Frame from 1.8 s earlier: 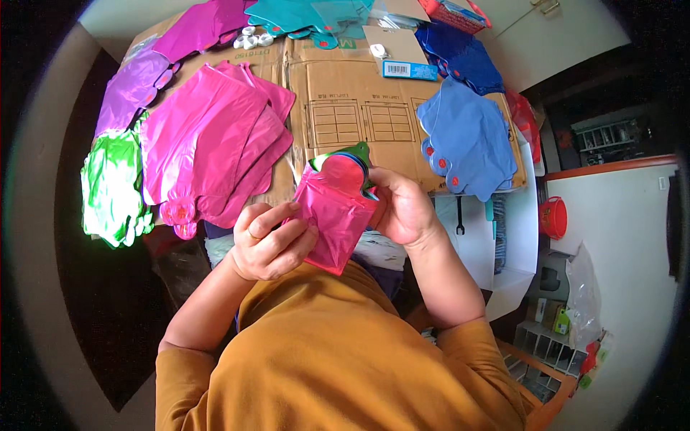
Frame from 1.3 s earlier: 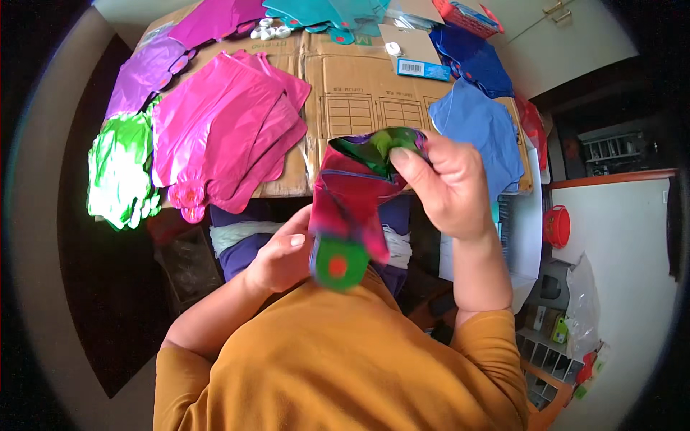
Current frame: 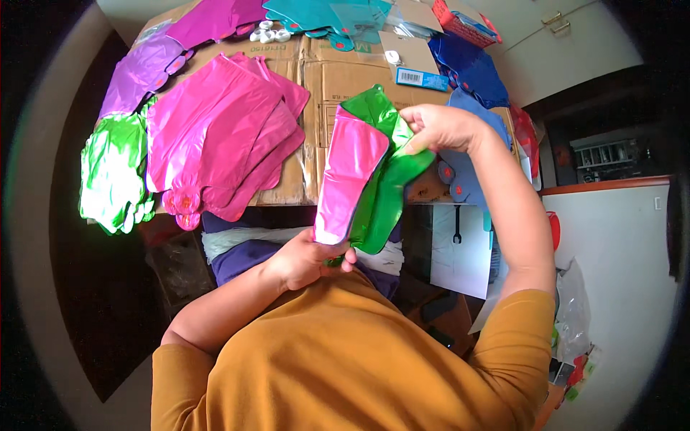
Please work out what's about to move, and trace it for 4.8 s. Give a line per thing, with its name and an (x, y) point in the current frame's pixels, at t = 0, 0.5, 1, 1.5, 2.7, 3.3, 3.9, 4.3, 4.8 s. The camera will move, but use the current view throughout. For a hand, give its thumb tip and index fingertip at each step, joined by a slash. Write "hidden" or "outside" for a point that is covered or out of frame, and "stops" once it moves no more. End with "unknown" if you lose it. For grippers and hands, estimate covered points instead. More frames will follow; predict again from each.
bundle of multicolored foil balloons: (367, 175) (367, 169) (353, 173) (354, 168) (352, 169) (356, 163) (356, 162) (360, 163) (355, 153)
left hand: (346, 246)/(350, 244) (342, 246)/(346, 243) (346, 241)/(353, 248) (356, 231)/(359, 233) (360, 228)/(365, 230) (361, 223)/(363, 229) (356, 212)/(357, 220) (360, 219)/(362, 227) (356, 206)/(358, 217)
right hand: (406, 152)/(390, 138) (414, 140)/(392, 117) (413, 139)/(395, 118) (400, 130)/(390, 119) (347, 82)/(363, 91) (358, 88)/(355, 83) (354, 90)/(351, 87) (363, 92)/(350, 77) (312, 111)/(298, 110)

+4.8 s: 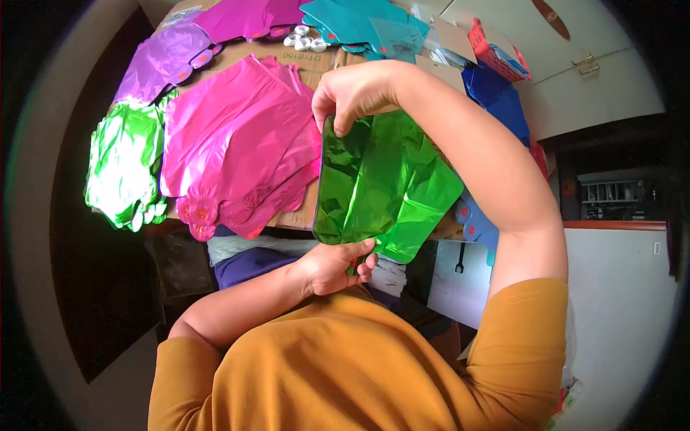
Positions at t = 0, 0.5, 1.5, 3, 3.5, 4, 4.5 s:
right hand: (342, 134)/(327, 130) (404, 161)/(397, 156) (372, 124)/(356, 127) (395, 164)/(390, 157) (391, 164)/(387, 156) (393, 160)/(383, 150) (389, 153)/(386, 148)

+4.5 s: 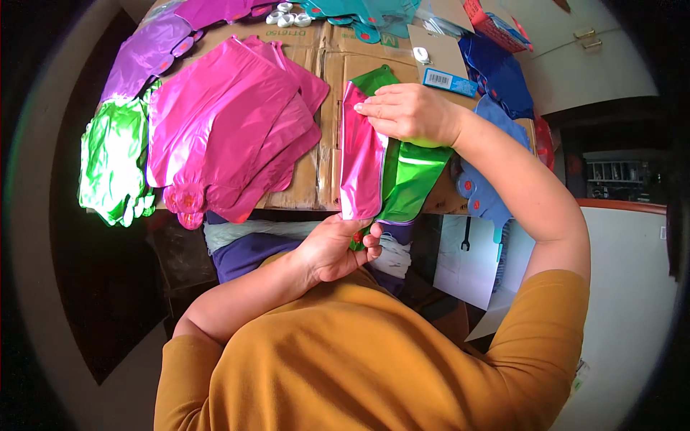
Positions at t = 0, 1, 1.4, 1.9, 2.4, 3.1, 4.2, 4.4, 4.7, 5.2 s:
bundle of multicolored foil balloons: (376, 155) (376, 156) (377, 154) (380, 153) (370, 156) (381, 155) (364, 148) (363, 147) (368, 152) (378, 153)
left hand: (370, 210)/(371, 216) (347, 171)/(363, 123) (343, 192)/(367, 105) (348, 196)/(374, 116) (350, 195)/(370, 104) (348, 197)/(374, 108) (350, 195)/(365, 95) (352, 190)/(366, 91) (351, 197)/(364, 86) unknown
right hand: (383, 125)/(380, 120) (384, 128)/(374, 120) (433, 173)/(451, 172) (410, 163)/(406, 159) (392, 145)/(401, 117) (426, 141)/(428, 139) (361, 138)/(369, 129) (358, 147)/(368, 122) (390, 143)/(409, 114) (423, 152)/(427, 149)

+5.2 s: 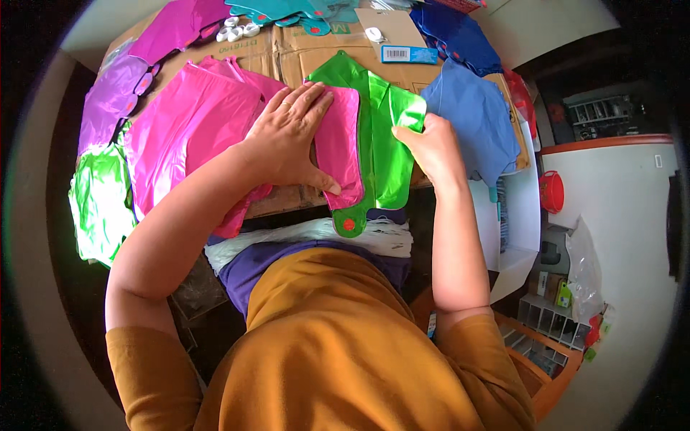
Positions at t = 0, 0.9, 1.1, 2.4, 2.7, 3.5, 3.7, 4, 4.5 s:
right hand: (398, 128)/(401, 125) (394, 111)/(396, 111) (394, 115)/(391, 114) (316, 110)/(301, 109) (293, 98)/(276, 101) (321, 100)/(312, 97) (311, 105)/(305, 103) (293, 104)/(285, 107) (353, 116)/(333, 113)

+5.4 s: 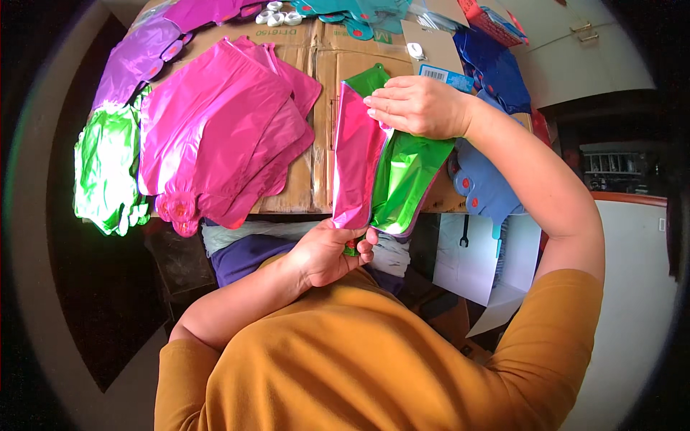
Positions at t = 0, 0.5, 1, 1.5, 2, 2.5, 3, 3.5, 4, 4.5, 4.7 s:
left hand: (365, 226)/(370, 220) (364, 227)/(368, 221) (364, 225)/(367, 222) (364, 227)/(370, 226) (346, 155)/(353, 138) (343, 189)/(368, 117) (349, 197)/(378, 120) (358, 194)/(386, 113) unknown
right hand: (390, 119)/(373, 110) (391, 120)/(374, 109) (397, 119)/(380, 109) (392, 123)/(378, 113) (392, 121)/(373, 112) (421, 131)/(422, 121) (416, 146)/(413, 144) (420, 139)/(422, 110) (367, 165)/(366, 127) (376, 144)/(412, 103) (409, 118)/(415, 112)

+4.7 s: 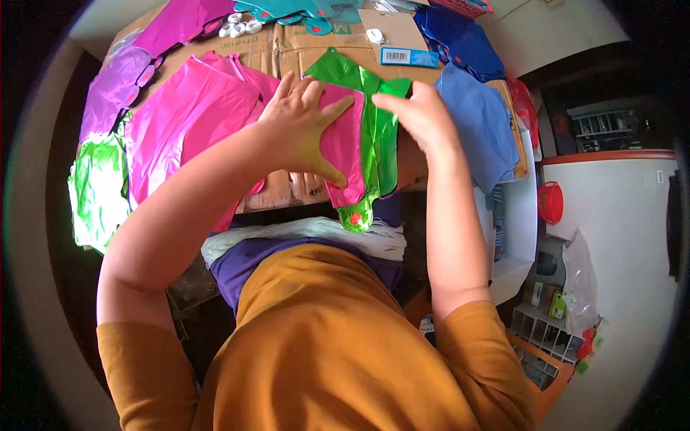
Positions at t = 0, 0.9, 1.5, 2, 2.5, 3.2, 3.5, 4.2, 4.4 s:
left hand: (336, 184)/(347, 92) (339, 184)/(350, 86) (338, 175)/(327, 65) (333, 174)/(324, 69) (329, 182)/(342, 102) (336, 184)/(340, 110) stops
right hand: (377, 100)/(383, 93) (386, 139)/(391, 122) (339, 151)/(338, 116) (337, 143)/(334, 110) (335, 144)/(335, 108) (358, 95)/(349, 65) (342, 135)/(336, 91) (342, 140)/(339, 83) (342, 169)/(341, 106)

